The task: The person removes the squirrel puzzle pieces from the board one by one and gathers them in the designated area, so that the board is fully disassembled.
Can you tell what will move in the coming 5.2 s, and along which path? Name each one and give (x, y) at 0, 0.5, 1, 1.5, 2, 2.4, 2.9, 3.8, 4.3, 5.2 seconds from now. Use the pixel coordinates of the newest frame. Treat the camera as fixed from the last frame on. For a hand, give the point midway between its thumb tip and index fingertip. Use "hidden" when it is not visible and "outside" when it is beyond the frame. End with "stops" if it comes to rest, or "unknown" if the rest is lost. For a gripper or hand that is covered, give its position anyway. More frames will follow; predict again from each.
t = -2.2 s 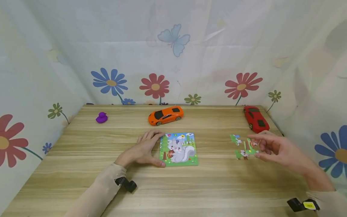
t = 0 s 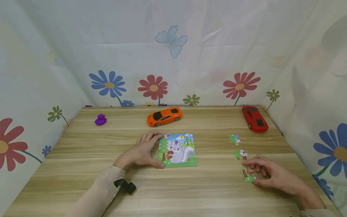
right hand: (242, 170) (241, 169) (242, 167) (242, 144) (223, 125) (204, 119) (188, 119) (173, 128) (171, 135) (169, 142)

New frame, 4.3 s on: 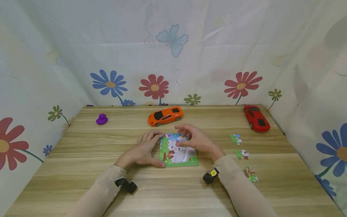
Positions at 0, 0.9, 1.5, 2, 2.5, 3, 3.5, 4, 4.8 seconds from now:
right hand: (172, 135) (170, 142) (169, 142) (170, 143) (170, 143) (170, 142) (173, 139) (173, 139) (175, 134)

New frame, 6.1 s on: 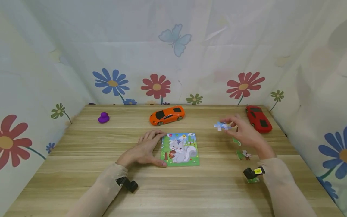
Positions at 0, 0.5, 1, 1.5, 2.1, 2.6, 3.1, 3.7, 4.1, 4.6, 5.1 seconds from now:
blue sky puzzle piece: (222, 127) (222, 135) (221, 138) stops
right hand: (217, 126) (217, 135) (215, 138) (215, 137) (214, 138) (214, 137) (214, 133) (190, 125) (180, 133) (177, 144) (175, 148)

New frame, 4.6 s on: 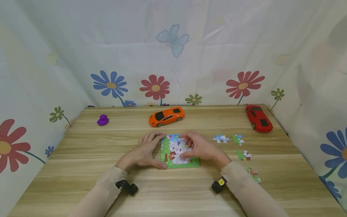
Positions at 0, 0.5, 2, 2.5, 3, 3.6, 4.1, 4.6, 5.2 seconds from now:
squirrel face puzzle piece: (179, 148) (180, 148) (180, 148) (180, 148) (182, 144) (198, 130) (217, 133) (224, 146) (224, 154)
right hand: (176, 146) (175, 149) (177, 146) (177, 146) (178, 140) (194, 128) (213, 129) (220, 143) (220, 151)

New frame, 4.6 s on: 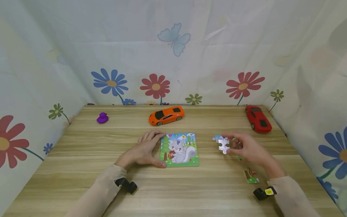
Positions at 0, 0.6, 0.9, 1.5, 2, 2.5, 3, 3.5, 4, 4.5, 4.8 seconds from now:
squirrel face puzzle piece: (224, 145) (224, 154) stops
right hand: (219, 142) (219, 151) (219, 151) (218, 151) (219, 150) (219, 149) (218, 143) (203, 131) (187, 131) (179, 141) (178, 146)

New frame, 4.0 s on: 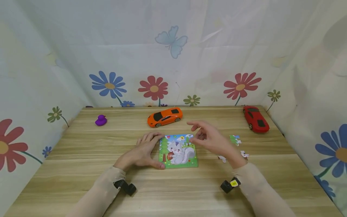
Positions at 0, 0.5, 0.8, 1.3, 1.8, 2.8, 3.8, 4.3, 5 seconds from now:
squirrel body puzzle piece: (178, 159) (178, 159) (178, 159) (178, 159) (177, 158) (178, 159) (178, 157) (189, 143) (220, 139)
right hand: (185, 132) (177, 142) (176, 147) (174, 153) (173, 157) (172, 159) (173, 156) (183, 143) (212, 139)

